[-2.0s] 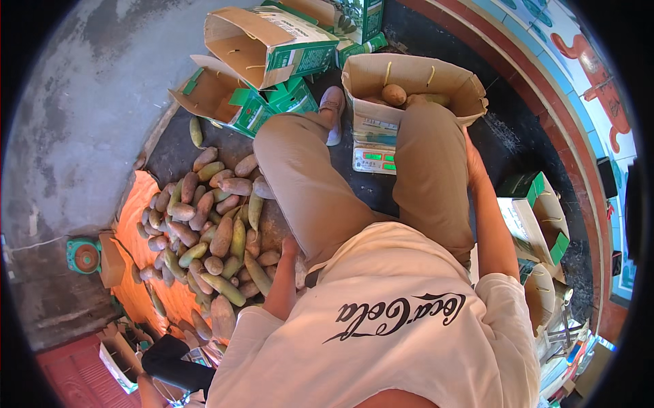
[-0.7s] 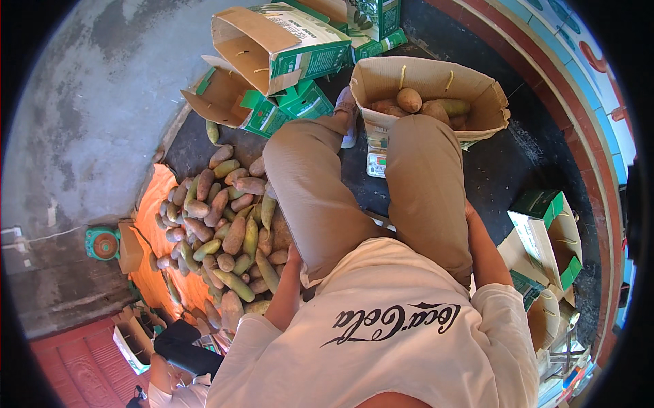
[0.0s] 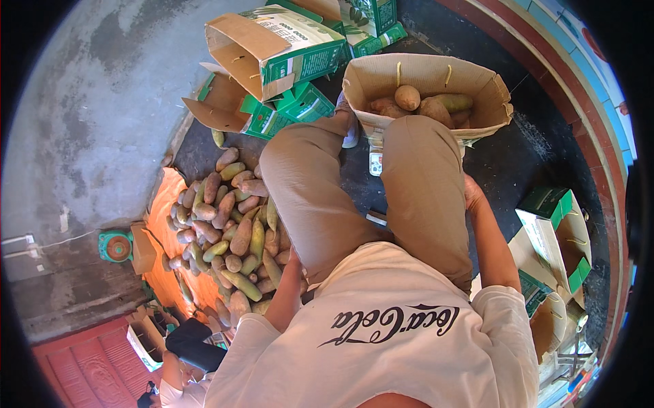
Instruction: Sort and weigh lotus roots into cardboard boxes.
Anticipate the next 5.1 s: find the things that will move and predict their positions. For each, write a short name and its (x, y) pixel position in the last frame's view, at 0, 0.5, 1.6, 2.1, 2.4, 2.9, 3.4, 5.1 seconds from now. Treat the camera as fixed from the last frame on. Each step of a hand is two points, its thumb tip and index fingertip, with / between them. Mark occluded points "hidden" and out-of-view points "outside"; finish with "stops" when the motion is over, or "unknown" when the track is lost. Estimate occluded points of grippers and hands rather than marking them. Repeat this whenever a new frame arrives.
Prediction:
empty cardboard box with green flaps: (555, 238) (555, 238) (555, 238) (555, 238) (555, 238) (555, 238) (561, 233) (536, 198)
right hand: (450, 170)/(438, 172) (443, 198)/(433, 204) (446, 187)/(440, 188) (449, 208)/(445, 209) (442, 210)/(439, 210) (488, 180)/(483, 183) (539, 223)/(552, 220) (519, 201)/(523, 197)

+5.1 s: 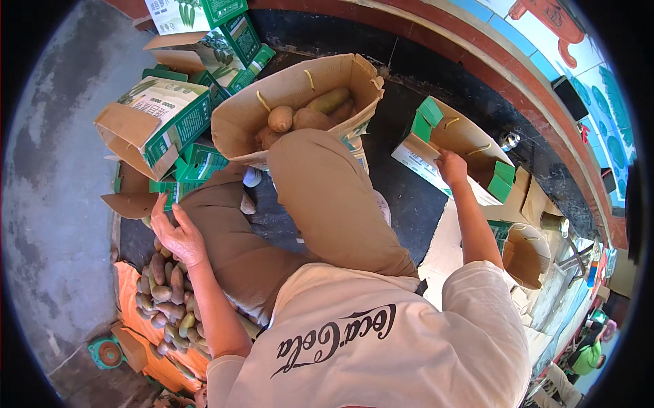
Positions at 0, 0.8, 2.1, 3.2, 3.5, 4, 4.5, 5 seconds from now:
empty cardboard box with green flaps: (455, 151) (431, 97) stops
left hand: (175, 205)/(166, 196) (185, 203)/(175, 195) (192, 201)/(179, 196) (203, 187)/(189, 180) (197, 199)/(184, 191) (199, 200)/(192, 192) (196, 205)/(193, 200) (197, 222)/(197, 217)
right hand: (439, 162)/(442, 156) (422, 122)/(422, 102) (366, 120)/(361, 115) (362, 124)/(367, 116) (337, 140)/(343, 134) (322, 158)/(330, 151) stops

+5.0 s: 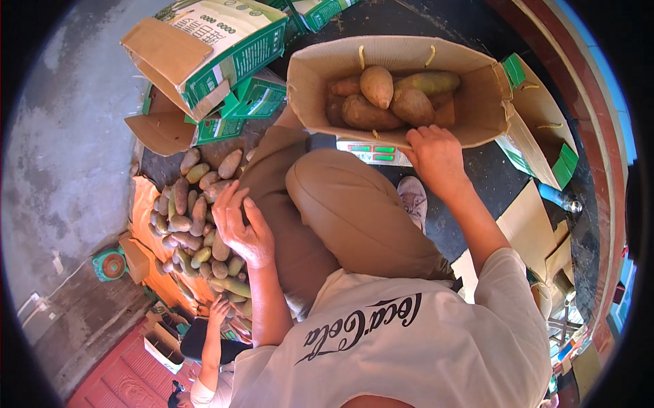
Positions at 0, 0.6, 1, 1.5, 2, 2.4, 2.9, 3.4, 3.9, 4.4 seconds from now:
left hand: (246, 199)/(247, 190) (229, 206)/(230, 198) (218, 209)/(218, 201) (227, 201)/(227, 194) (220, 203)/(220, 195) (217, 204)/(218, 196) (220, 206)/(220, 199) (218, 208)/(219, 204) (230, 204)/(226, 201) (233, 197)/(228, 196)
right hand: (408, 153)/(417, 147) (407, 141)/(418, 135) (408, 141)/(418, 137) (406, 141)/(417, 136) (435, 137)/(445, 130) (434, 139)/(440, 131) (428, 155)/(434, 150) (426, 156)/(436, 152) (412, 143)/(420, 136) (426, 140)/(433, 130)

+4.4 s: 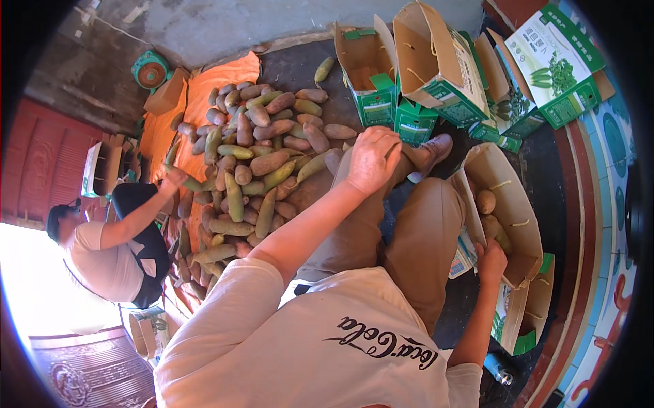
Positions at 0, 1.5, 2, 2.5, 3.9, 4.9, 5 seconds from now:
open cardboard box of roots: (496, 216) (502, 220) (501, 222) (505, 298) (470, 369) (468, 367) (464, 369)
left hand: (400, 147)/(399, 143) (466, 221)/(472, 212) (464, 217)/(468, 212) (464, 282)/(467, 280) (389, 116)/(389, 114) (387, 110)/(385, 101) (387, 110)/(385, 101)
right hand: (481, 246)/(489, 245) (502, 242)/(509, 243) (516, 213)/(519, 212) (510, 295)/(514, 297) (475, 311)/(476, 310) (453, 327)/(464, 325) (444, 335)/(455, 331)

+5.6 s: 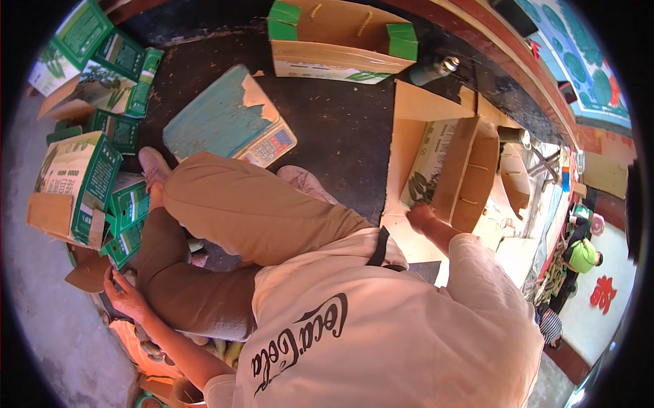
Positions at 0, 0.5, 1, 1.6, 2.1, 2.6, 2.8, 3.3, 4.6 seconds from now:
empty green carton with brown flaps: (514, 178) (518, 185) (510, 192) (516, 204) outside (139, 175) (156, 150) (169, 136) (167, 145)
left hand: (116, 272)/(110, 268) (119, 267)/(114, 265) (124, 271)/(121, 270) (126, 269)/(123, 269) (130, 276)/(127, 277) (134, 280)/(131, 281) (134, 280)/(132, 281) (132, 278)/(129, 279) (149, 299)/(149, 296)
right hand: (413, 218)/(413, 215) (497, 174)/(503, 166) (486, 189)/(486, 189) (533, 147)/(536, 155) (465, 38)/(475, 33) (157, 142)/(161, 125) (169, 155)/(168, 142) (212, 135)/(209, 126) (204, 152)/(204, 144)

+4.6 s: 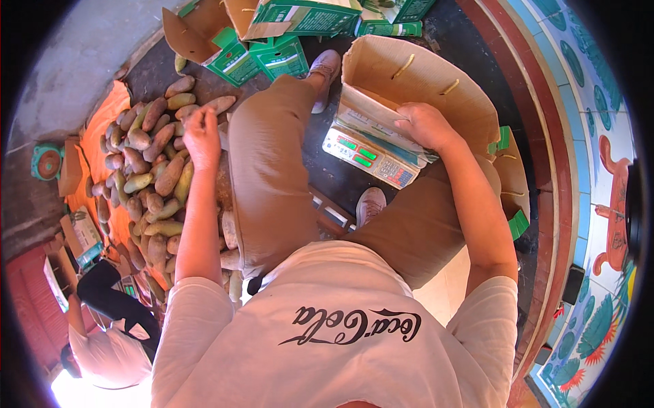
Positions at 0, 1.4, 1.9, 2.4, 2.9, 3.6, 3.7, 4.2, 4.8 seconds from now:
thick brown root: hidden hidden hidden hidden (222, 171) (234, 169) (234, 173) (213, 160) (337, 48)
left hand: (213, 112)/(214, 110) (271, 228)/(270, 225) (276, 203)/(276, 201) (265, 221)/(263, 213) (246, 188)/(239, 167) (227, 174)/(221, 166) (229, 179)/(222, 172) (213, 177)/(206, 182) (315, 73)/(299, 56)
right hand: (400, 125)/(403, 122) (466, 123)/(465, 114) (459, 119)/(459, 112) (451, 114)/(450, 106) (453, 117)/(453, 109) (447, 117)/(449, 110) (444, 117)/(445, 111) (431, 118)/(435, 115) (418, 118)/(423, 115)

